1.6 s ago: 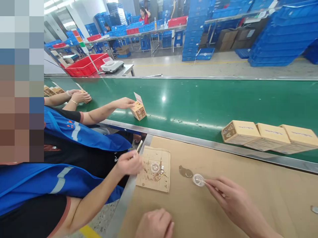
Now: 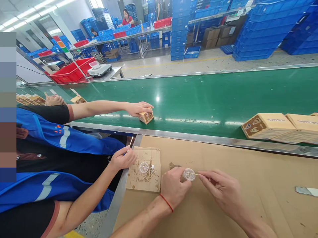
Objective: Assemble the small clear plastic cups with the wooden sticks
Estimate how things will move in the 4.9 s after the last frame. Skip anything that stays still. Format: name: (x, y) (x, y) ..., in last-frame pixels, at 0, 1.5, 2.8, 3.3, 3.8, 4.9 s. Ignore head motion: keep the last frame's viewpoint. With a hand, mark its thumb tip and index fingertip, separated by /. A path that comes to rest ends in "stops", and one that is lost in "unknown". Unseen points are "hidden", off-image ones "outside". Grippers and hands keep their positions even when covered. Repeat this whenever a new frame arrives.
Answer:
small clear plastic cup: (189, 175) (163, 163) hidden (165, 165) stops
thin wooden stick: (196, 175) (174, 161) (171, 165) (170, 167) (173, 162) (167, 164)
left hand: (186, 179)/(190, 176) (158, 167)/(159, 162) unknown
right hand: (200, 175)/(197, 177) (181, 161)/(179, 166) (177, 164)/(175, 170) (175, 166)/(174, 173) (178, 162)/(177, 169) (170, 164)/(169, 171)

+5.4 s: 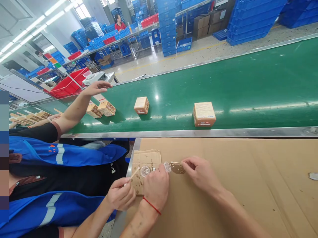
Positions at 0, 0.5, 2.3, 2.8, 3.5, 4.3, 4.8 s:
small clear plastic cup: (168, 167) (167, 166) (168, 163) (169, 163) (168, 161) (171, 161) (175, 166)
thin wooden stick: (177, 163) (176, 162) (175, 167) (177, 164) (183, 158) (186, 154) (185, 155)
right hand: (183, 162)/(183, 168) (184, 162)/(183, 170) (181, 166)/(180, 173) (183, 164)/(182, 171) (190, 159)/(189, 166) (194, 156)/(191, 160) (193, 156)/(191, 161)

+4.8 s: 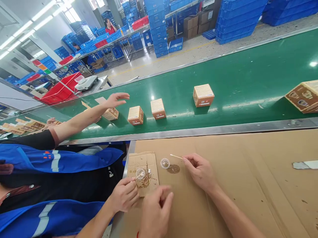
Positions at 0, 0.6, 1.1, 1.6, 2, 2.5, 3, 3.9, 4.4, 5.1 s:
thin wooden stick: (176, 157) (168, 170) (163, 173) (163, 171) (160, 169) (159, 171) (163, 181) (164, 180) (164, 177) (164, 172)
left hand: (171, 194)/(167, 189) outside/(114, 227) outside/(118, 232) outside/(117, 227) (123, 234)/(116, 223) (125, 234)/(119, 224) outside/(119, 237) outside/(118, 237) outside/(117, 235) outside/(120, 227)
right hand: (183, 158)/(182, 162) (171, 169)/(173, 171) (161, 174)/(167, 176) (161, 171)/(170, 175) (157, 169)/(165, 171) (156, 170)/(166, 174) (160, 182)/(170, 184) (162, 180)/(173, 184) unknown

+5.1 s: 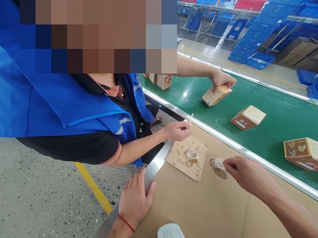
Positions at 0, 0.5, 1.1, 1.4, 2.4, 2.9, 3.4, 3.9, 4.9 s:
thin wooden stick: (221, 163) (223, 163) (228, 169) (225, 172) hidden hidden hidden hidden hidden
left hand: (150, 182)/(144, 169) (151, 181)/(145, 169) (152, 188)/(146, 174) (151, 190)/(145, 176) (152, 185)/(146, 172) (152, 185)/(145, 171) (148, 183)/(141, 170) stops
right hand: (226, 163)/(228, 173) (225, 163)/(231, 174) (230, 170)/(227, 170) (229, 173)/(228, 168) (223, 166)/(223, 165) (222, 166)/(224, 165) (221, 164)/(222, 163) stops

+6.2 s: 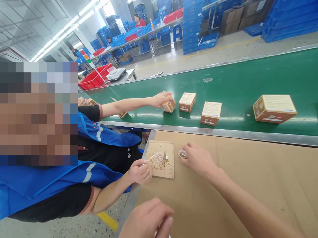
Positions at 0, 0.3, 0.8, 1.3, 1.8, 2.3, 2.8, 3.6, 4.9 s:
small clear plastic cup: (183, 154) (186, 154) (190, 162) (190, 162) (186, 154) (185, 151) (186, 158) (189, 167) (182, 153)
thin wooden stick: hidden hidden hidden hidden hidden hidden hidden (193, 170) (184, 155)
right hand: (185, 156)/(186, 155) (185, 155)/(188, 157) (189, 165)/(192, 165) (189, 165)/(188, 162) (184, 157)/(185, 155) (183, 155)/(187, 153) (184, 162)/(186, 158) (187, 162)/(193, 169) (180, 149)/(181, 153)

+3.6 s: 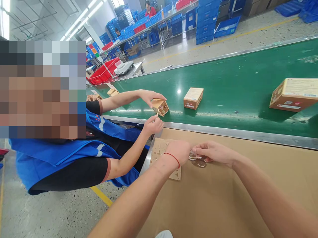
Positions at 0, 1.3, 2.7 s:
small clear plastic cup: (192, 156) (185, 143) (192, 146)
thin wooden stick: (196, 158) (188, 144) (194, 148)
left hand: (188, 155)/(186, 155) (184, 145)/(180, 143) (188, 148)/(187, 146)
right hand: (190, 150)/(195, 157) (184, 138)/(185, 142) (190, 141)/(191, 145)

